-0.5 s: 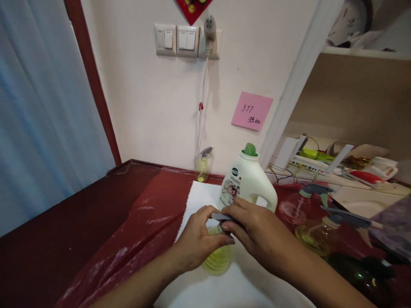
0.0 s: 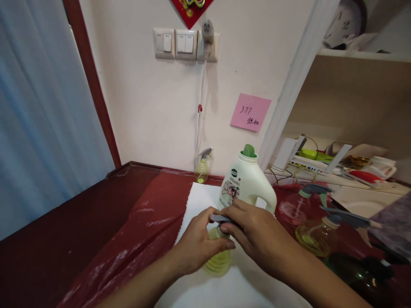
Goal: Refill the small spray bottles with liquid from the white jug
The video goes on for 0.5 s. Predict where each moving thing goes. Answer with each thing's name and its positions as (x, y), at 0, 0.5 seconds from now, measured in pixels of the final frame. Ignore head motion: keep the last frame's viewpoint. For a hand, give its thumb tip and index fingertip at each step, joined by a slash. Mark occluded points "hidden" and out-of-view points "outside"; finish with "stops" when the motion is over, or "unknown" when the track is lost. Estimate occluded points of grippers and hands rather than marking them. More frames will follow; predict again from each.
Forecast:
left hand: (235, 246)/(226, 224) (227, 234)/(231, 231)

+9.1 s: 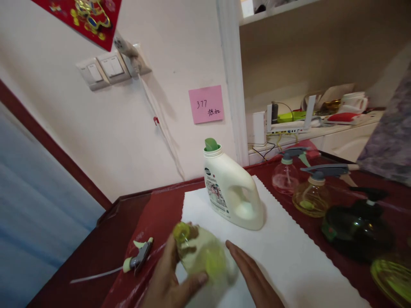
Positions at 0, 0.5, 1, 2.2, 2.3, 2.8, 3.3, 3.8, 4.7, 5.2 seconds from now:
small yellow translucent bottle: (202, 254) (196, 228) (198, 228) (192, 226) stops
white jug with green spout: (231, 188) (231, 188) (231, 188) (236, 220) (235, 222) (236, 216) (237, 210) (232, 204) hidden hidden
left hand: (204, 267)/(193, 228) (202, 231)/(189, 212) (200, 236)/(189, 214) (196, 236)/(186, 213) (197, 236)/(186, 213) (198, 236)/(186, 213) stops

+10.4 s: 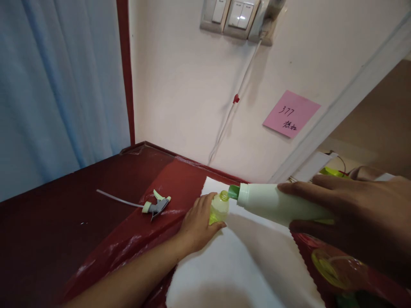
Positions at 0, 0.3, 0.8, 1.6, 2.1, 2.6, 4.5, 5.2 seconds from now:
grey and pale green spray head with tube: (157, 204) (157, 204) (157, 204) (157, 204) (157, 204) (157, 204) hidden (230, 145)
white jug with green spout: (286, 205) (286, 205) (286, 205) (304, 228) (273, 197) (272, 203) stops
right hand: (299, 216)/(283, 193) (297, 213)/(281, 192) (299, 215)/(279, 192) (300, 217)/(297, 194) (290, 195)/(300, 187) (300, 205)/(316, 197) (217, 210)/(219, 197) (219, 210)/(220, 195)

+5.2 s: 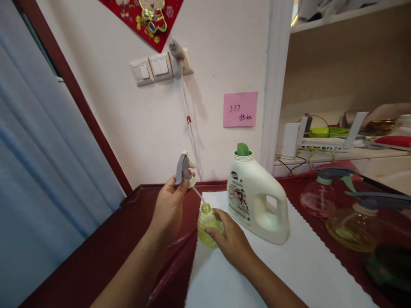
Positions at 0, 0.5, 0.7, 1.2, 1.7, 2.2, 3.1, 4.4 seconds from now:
small yellow translucent bottle: (208, 228) (209, 228) (210, 229) (212, 229) (210, 238) (209, 238) (205, 238) (206, 236)
grey and pale green spray head with tube: (184, 170) (201, 194) (201, 194) (207, 195) (210, 200) (209, 209) stops
left hand: (190, 178)/(190, 173) (206, 202)/(204, 197) (207, 202)/(206, 197) (210, 205)/(208, 198) (214, 210)/(213, 204) (216, 214)/(214, 204) (212, 215)/(213, 209) (216, 217)/(214, 205)
right hand: (209, 227)/(209, 211) (209, 227)/(209, 210) (209, 227)/(210, 209) (209, 227)/(210, 209) (220, 214)/(223, 194) (209, 201)/(202, 204) (209, 201)/(209, 203) (209, 201)/(207, 203)

